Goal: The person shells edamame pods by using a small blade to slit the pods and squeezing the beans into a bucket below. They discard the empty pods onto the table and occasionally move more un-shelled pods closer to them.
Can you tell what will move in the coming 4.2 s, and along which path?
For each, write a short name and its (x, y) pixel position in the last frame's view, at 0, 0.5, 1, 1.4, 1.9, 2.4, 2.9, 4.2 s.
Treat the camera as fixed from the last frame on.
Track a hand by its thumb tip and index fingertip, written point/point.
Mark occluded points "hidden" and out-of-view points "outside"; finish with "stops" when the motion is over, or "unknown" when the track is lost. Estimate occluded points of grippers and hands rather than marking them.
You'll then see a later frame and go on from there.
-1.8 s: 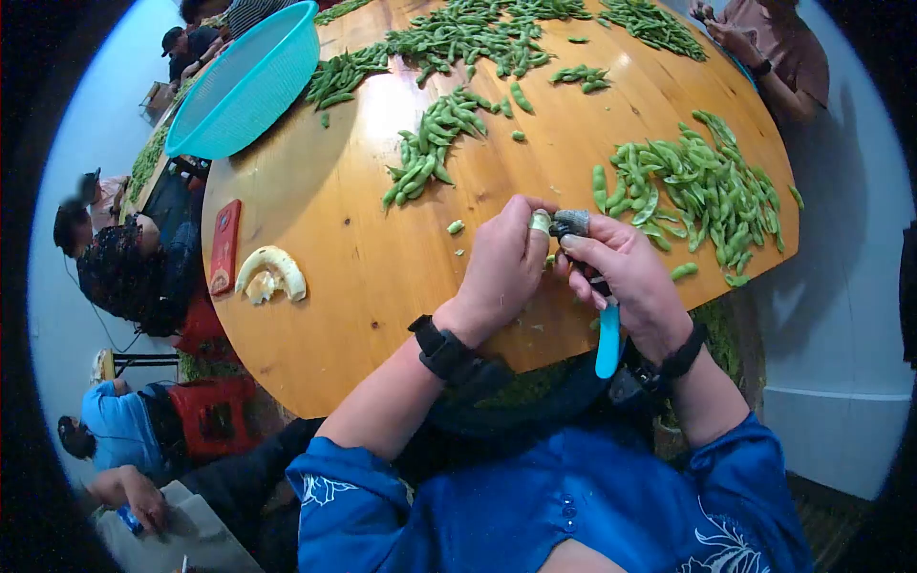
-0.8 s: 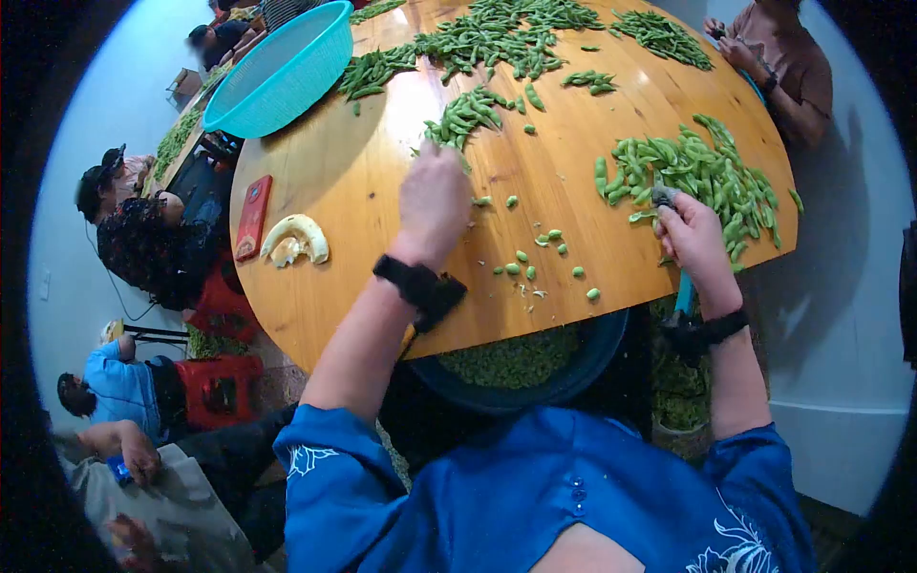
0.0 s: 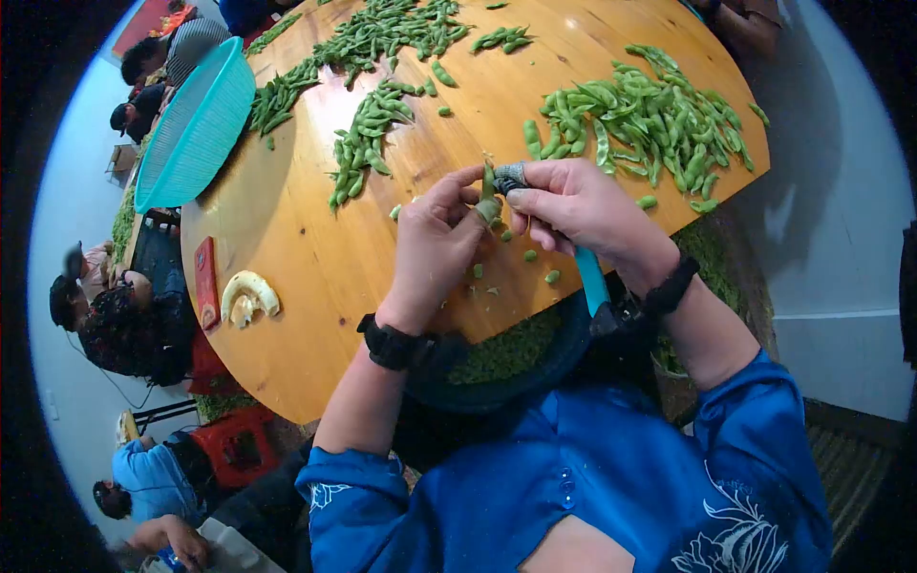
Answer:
small knife with turquoise handle: (585, 258) (560, 258) (575, 244) (559, 247) (540, 274) (563, 277) (670, 219) (554, 257)
green edamame pod: (489, 182) (472, 182) (472, 176) (464, 174) (451, 191) (488, 188) (613, 134) hidden
left hand: (489, 203)/(488, 173) (476, 201)/(474, 181) (455, 184)/(474, 164) (462, 180)/(473, 164) (444, 195)/(473, 180) (467, 214)/(496, 196) (368, 189)/(389, 162) (463, 201)/(463, 165)
right hand: (511, 198)/(512, 217) (494, 191)/(477, 194) (507, 183)/(491, 184) (490, 184)/(473, 188) (474, 206)/(451, 195) (511, 202)/(501, 202) (640, 143)/(632, 148) (488, 204)/(472, 199)

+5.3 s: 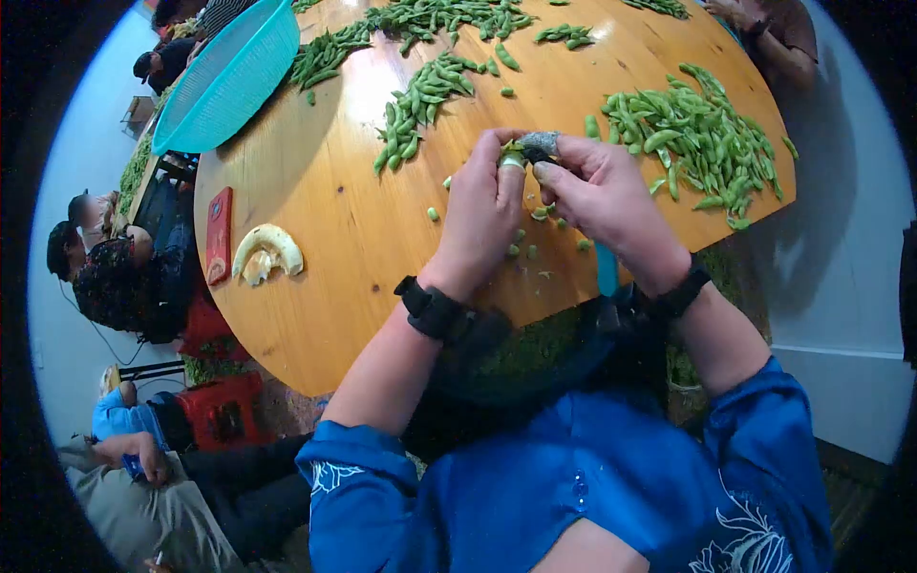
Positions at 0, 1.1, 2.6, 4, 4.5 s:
small knife with turquoise handle: (603, 252) (710, 249) (633, 239) (639, 241) (732, 251)
green edamame pod: (513, 150) (643, 164) hidden hidden hidden
green edamame pod: hidden (432, 89) (544, 161) (551, 156) (671, 145)
left hand: (512, 161)/(519, 147) (423, 96)/(432, 88) (534, 180)/(542, 139) (531, 163)/(548, 143) (547, 192)/(566, 177)
right hand: (541, 174)/(518, 157) (673, 180)/(659, 170) (568, 176)/(560, 188) (585, 163)/(562, 155) (691, 160)/(681, 151)

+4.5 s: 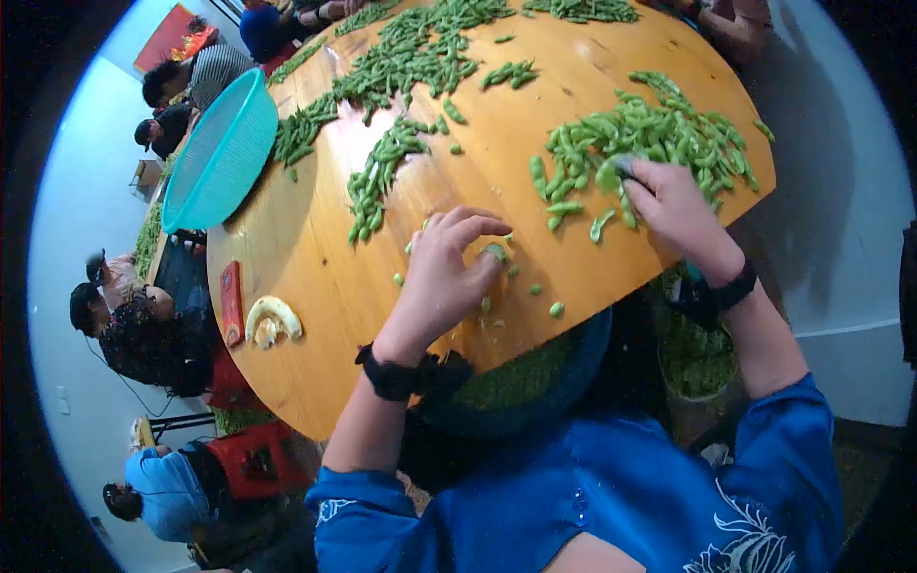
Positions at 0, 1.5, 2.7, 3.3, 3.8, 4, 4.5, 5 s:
small knife with turquoise handle: (691, 268) (574, 298) (548, 282) (579, 295) (603, 306) (600, 296) (575, 291) (570, 290)
green edamame pod: hidden (489, 217) (458, 211) (511, 221) (525, 243) (524, 245) (518, 236) (507, 238)
left hand: (483, 249)/(501, 231) (494, 239)/(489, 199) (459, 215)/(474, 205) (490, 232)/(495, 221) (506, 237)/(511, 234) (503, 242)/(510, 241) (497, 240)/(500, 236) (492, 239)/(512, 239)
right hand: (630, 183)/(621, 175) (506, 233)/(486, 231) (479, 214)/(466, 217) (519, 223)/(528, 193) (527, 250)/(543, 245) (526, 255)/(536, 244) (520, 243)/(532, 242) (506, 238)/(526, 243)

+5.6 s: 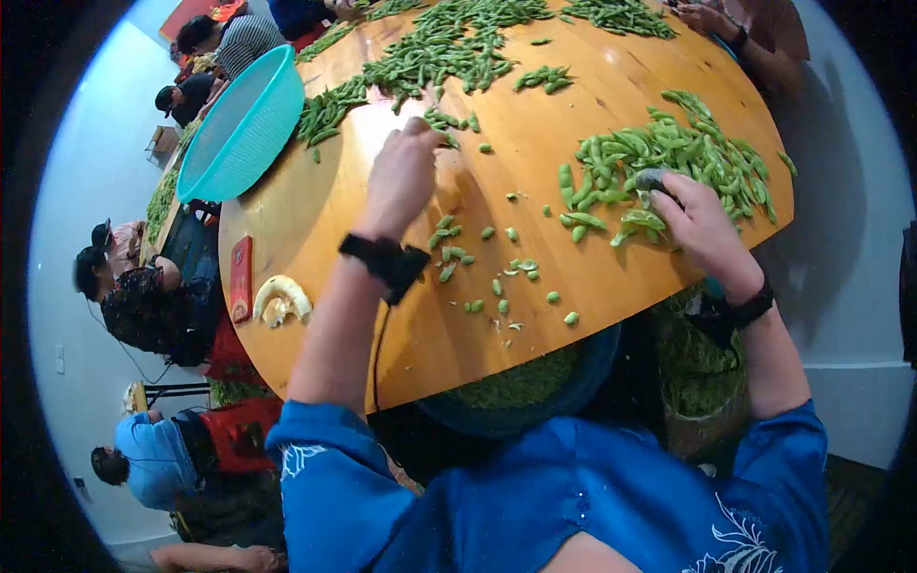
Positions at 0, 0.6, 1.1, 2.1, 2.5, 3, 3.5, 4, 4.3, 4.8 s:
small knife with turquoise handle: (711, 284) (625, 271) (597, 311) (571, 290) (559, 299) (709, 298) hidden hidden hidden hidden
green edamame pod: hidden (479, 163) (513, 224) (484, 209) (476, 217) (645, 184) hidden hidden hidden hidden
left hand: (425, 156)/(442, 143) (475, 174)/(476, 158) (513, 244)/(512, 213) (491, 214)/(499, 191) (472, 221)/(493, 216) (481, 252)/(503, 245) (556, 253)/(557, 238) (580, 231)/(576, 223) (573, 211)/(576, 200) (548, 272)/(550, 264)
right hand: (658, 199)/(650, 181) (562, 201)/(547, 201) (533, 244)/(514, 249) (509, 224)/(493, 225) (500, 230)/(485, 233) (669, 197)/(661, 189) (639, 213)/(634, 203) (648, 213)/(638, 199) (658, 227)/(649, 213) (650, 225)/(643, 206)

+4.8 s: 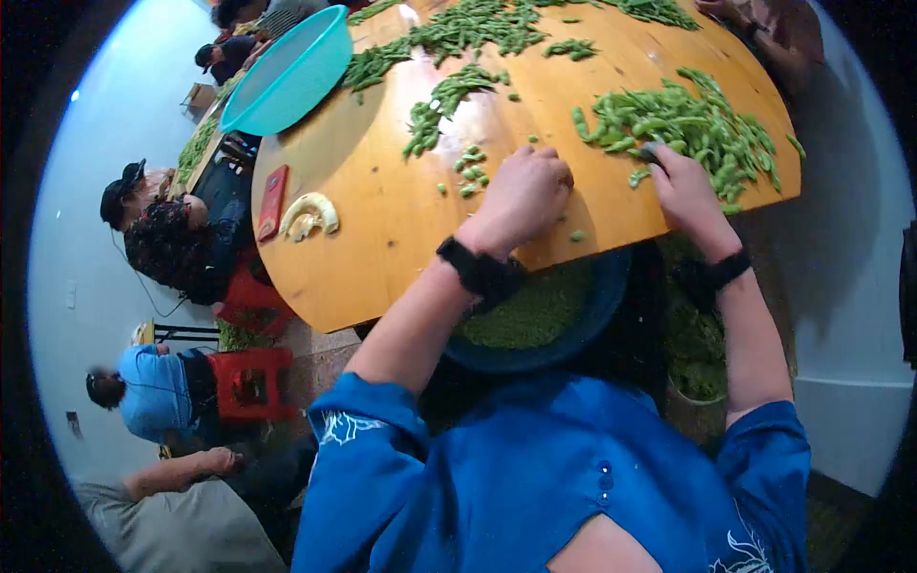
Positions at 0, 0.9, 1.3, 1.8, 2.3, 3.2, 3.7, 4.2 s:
small knife with turquoise handle: hidden (640, 200) (561, 197) (560, 184) (559, 188) (546, 189) (557, 213) hidden
green edamame pod: hidden (443, 120) (486, 123) (485, 127) (496, 136) (486, 132) (496, 141) (597, 163)
left hand: (559, 191)/(561, 186) (436, 129)/(432, 126) (488, 126)/(496, 123) (488, 142)/(493, 118) (495, 153)/(502, 125) (485, 133)/(503, 123) (489, 151)/(512, 131) (501, 161)/(515, 155)
right hand: (654, 165)/(649, 150) (588, 137)/(572, 133) (510, 141)/(503, 137) (506, 132)/(498, 139) (508, 143)/(500, 147) (496, 137)/(486, 138) (511, 148)/(500, 140) (621, 175)/(617, 166)

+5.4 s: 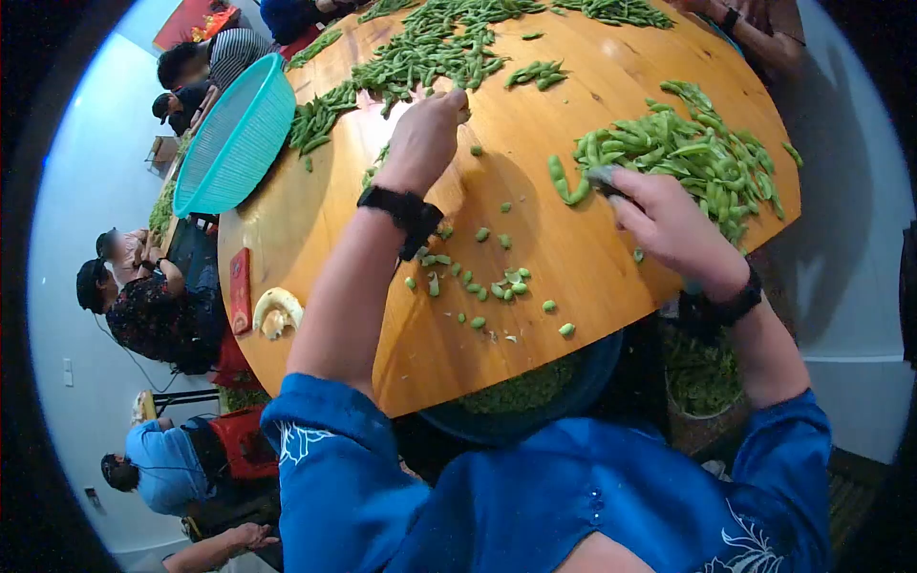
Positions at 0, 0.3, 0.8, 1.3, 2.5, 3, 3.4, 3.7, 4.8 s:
small knife with turquoise handle: hidden (607, 282) (584, 314) (573, 304) (574, 298) (592, 293) (580, 310) (580, 315) hidden
green edamame pod: (461, 106) (513, 197) (507, 227) (495, 221) (490, 214) (500, 224) (492, 228) (494, 224) hidden
left hand: (452, 117)/(457, 115) (504, 219)/(520, 182) (503, 246)/(511, 208) (489, 233)/(507, 206) (474, 212)/(489, 213) (481, 223)/(504, 217) (481, 234)/(503, 215) (482, 233)/(505, 209) (425, 178)/(436, 161)
right hand: (620, 201)/(605, 185) (543, 215)/(537, 233) (525, 245)/(509, 247) (525, 231)/(509, 235) (516, 234)/(504, 226) (531, 228)/(515, 228) (516, 243)/(498, 229) (515, 237)/(497, 223) (643, 199)/(644, 192)

